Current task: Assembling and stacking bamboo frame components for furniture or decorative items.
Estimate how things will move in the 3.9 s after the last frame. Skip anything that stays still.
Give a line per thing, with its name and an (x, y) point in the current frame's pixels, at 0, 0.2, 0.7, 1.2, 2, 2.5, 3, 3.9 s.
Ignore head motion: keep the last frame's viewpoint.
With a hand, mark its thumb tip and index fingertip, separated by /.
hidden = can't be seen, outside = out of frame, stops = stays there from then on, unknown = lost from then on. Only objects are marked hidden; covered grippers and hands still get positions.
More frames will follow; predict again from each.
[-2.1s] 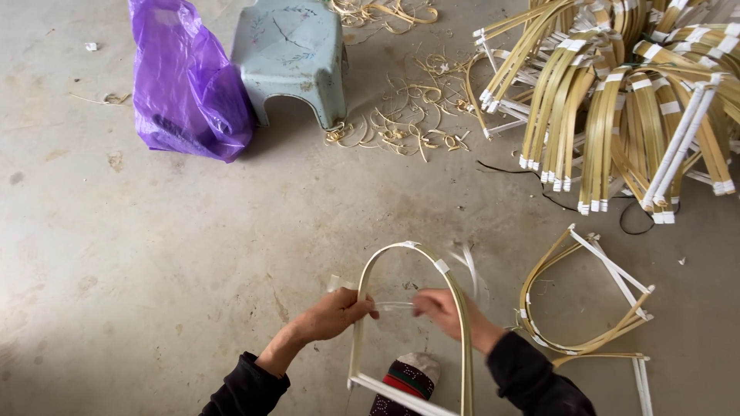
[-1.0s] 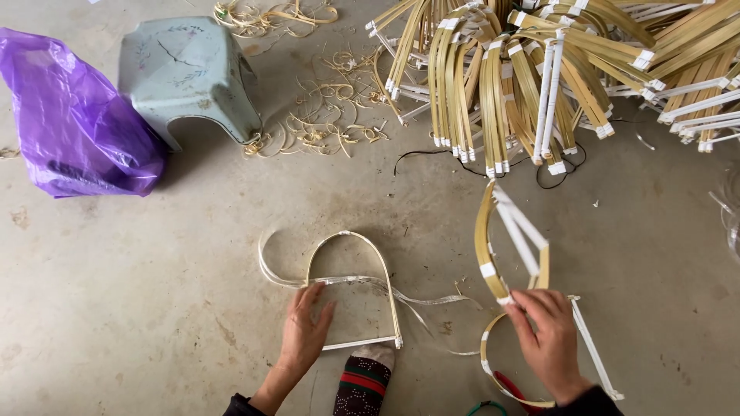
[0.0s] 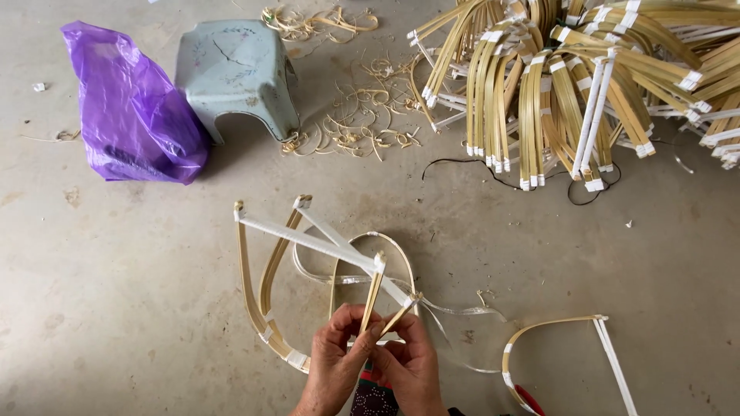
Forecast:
U-shaped bamboo frame with white crossbar: (333, 283) (350, 283) (371, 294) (371, 298) (371, 298) hidden hidden hidden
U-shaped bamboo frame with white crossbar: (305, 291) (271, 303) (161, 275) (351, 307) (372, 300) stops
U-shaped bamboo frame with white crossbar: (564, 370) (564, 370) (564, 370) (564, 370) (564, 370) (561, 373) (590, 329) (396, 309)
left hand: (378, 327)/(378, 320) (345, 333)/(347, 321) (167, 339)/(131, 317) (293, 305)/(295, 273) (319, 304)/(332, 285) (327, 319)/(321, 302) (330, 314)/(325, 296) (319, 304)/(327, 281)
right hand: (372, 347)/(381, 326) (381, 330)/(392, 320) (417, 287)/(415, 278) (428, 287)/(412, 276) (443, 321)/(432, 296) (609, 409)/outside (649, 366)/(648, 366) (461, 330)/(458, 312)

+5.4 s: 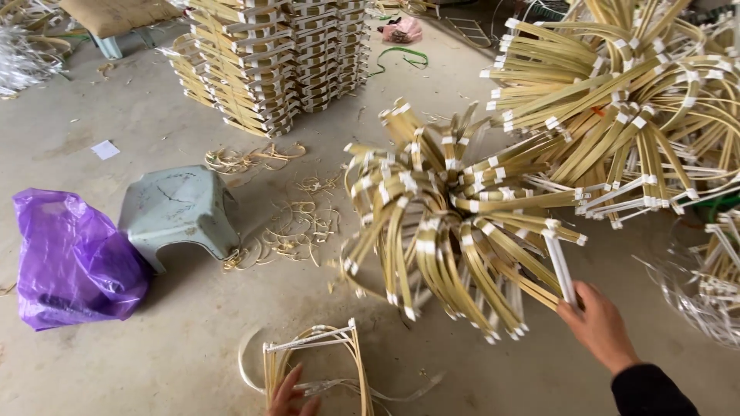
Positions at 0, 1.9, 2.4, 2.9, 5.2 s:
large bundle of bamboo frames: (453, 220) (553, 315) (575, 354) (562, 335) (563, 312)
right hand: (559, 303)/(567, 296) (591, 359)/(602, 324) (546, 408)/(561, 404) outside/(671, 409) unknown

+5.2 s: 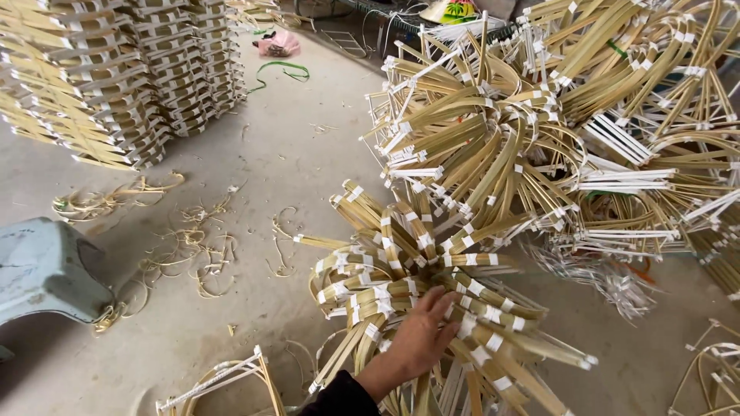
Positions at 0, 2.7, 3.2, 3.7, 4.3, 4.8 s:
large bundle of bamboo frames: (422, 295) hidden hidden (494, 389) (516, 359) (242, 350)
U-shaped bamboo frame with white crossbar: hidden hidden hidden hidden (502, 366) outside
U-shaped bamboo frame with white crossbar: hidden hidden hidden hidden (494, 366) outside

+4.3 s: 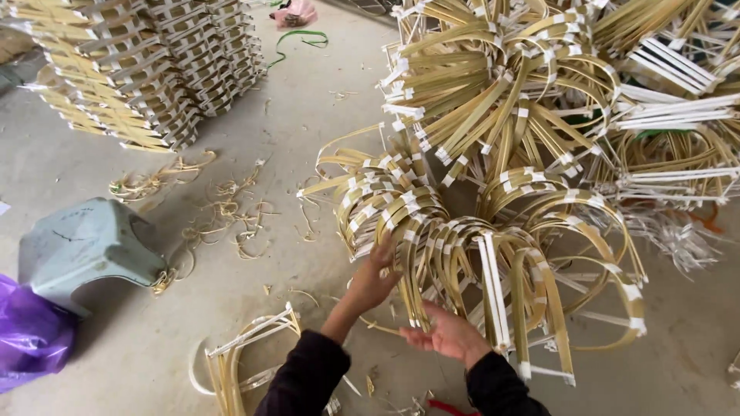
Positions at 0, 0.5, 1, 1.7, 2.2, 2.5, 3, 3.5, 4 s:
large bundle of bamboo frames: (480, 248) (240, 237) stops
U-shaped bamboo frame with white crossbar: (515, 295) (607, 351) (573, 339) (372, 356) (331, 343) (235, 354) (319, 322) (268, 378) (238, 376)
U-shaped bamboo frame with white crossbar: (506, 295) (599, 351) (568, 336) (362, 361) (320, 344) (216, 361) (210, 372) (162, 377) (232, 358)
left hand: (405, 280)/(384, 239) (279, 349)/(278, 330) (265, 367)/(267, 349) (295, 369)/(279, 324) (282, 380)/(284, 364) (224, 389)/(241, 366) (172, 413)/(181, 404) outside (161, 405)/(149, 382)
right hand: (430, 308)/(426, 307) (563, 317)/(555, 312) (556, 332)/(552, 320) (457, 379)/(418, 374) (359, 365)/(338, 354) (300, 364)/(304, 352) (346, 359)/(340, 344) (317, 386)/(322, 359) (300, 353)/(289, 334)

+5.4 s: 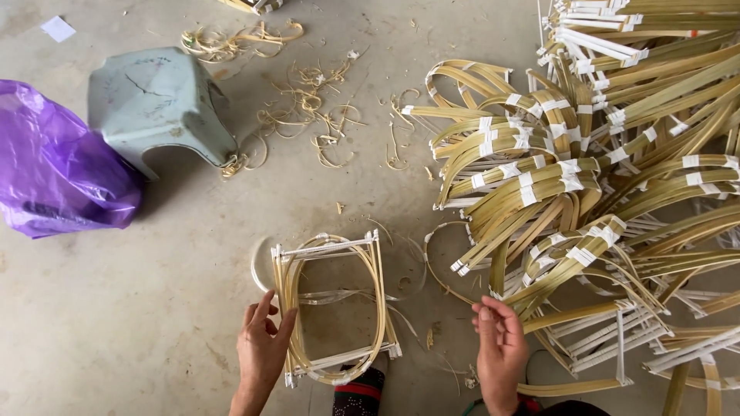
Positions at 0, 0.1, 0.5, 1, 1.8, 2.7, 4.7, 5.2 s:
U-shaped bamboo frame with white crossbar: hidden hidden (390, 319) (339, 308) (338, 308) (338, 308) hidden hidden
U-shaped bamboo frame with white crossbar: hidden hidden hidden hidden (667, 309) (311, 253) (341, 299) (343, 304)
U-shaped bamboo frame with white crossbar: hidden hidden hidden hidden (665, 337) (469, 288) hidden (530, 302)
left hand: (294, 312)/(272, 290) (292, 314)/(274, 292) (340, 346)/(323, 314) (290, 318)/(275, 292) (288, 314)/(266, 289) (318, 350)/(326, 322) (269, 323)/(287, 296) (278, 325)/(284, 302)
right hand: (477, 315)/(478, 300) (464, 319)/(460, 305) (425, 320)/(423, 300) (405, 317)/(403, 291) (660, 344)/(655, 343) (494, 337)/(486, 321) unknown

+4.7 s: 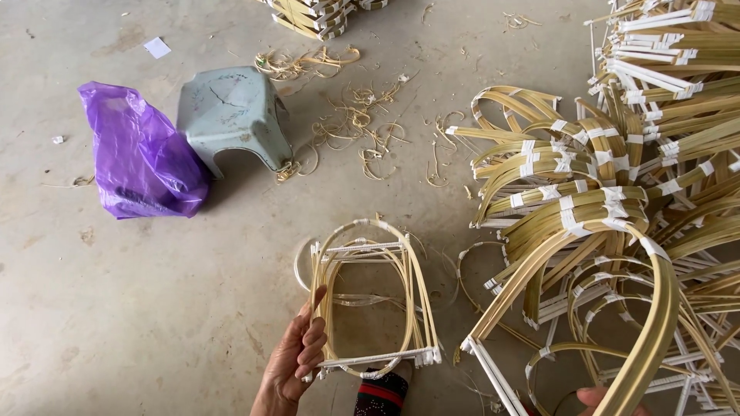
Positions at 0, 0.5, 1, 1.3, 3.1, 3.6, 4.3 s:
U-shaped bamboo frame with white crossbar: (372, 300) (374, 306) (357, 300) stops
U-shaped bamboo frame with white crossbar: hidden (565, 331) (490, 355) (462, 394) (395, 343) (406, 357) (466, 411)
left hand: (306, 313)/(324, 292) (313, 318)/(320, 298) (361, 322)/(378, 317) (406, 331)/(434, 341) (425, 358)/(444, 350) (405, 370)/(426, 350) (446, 388)/(459, 389)

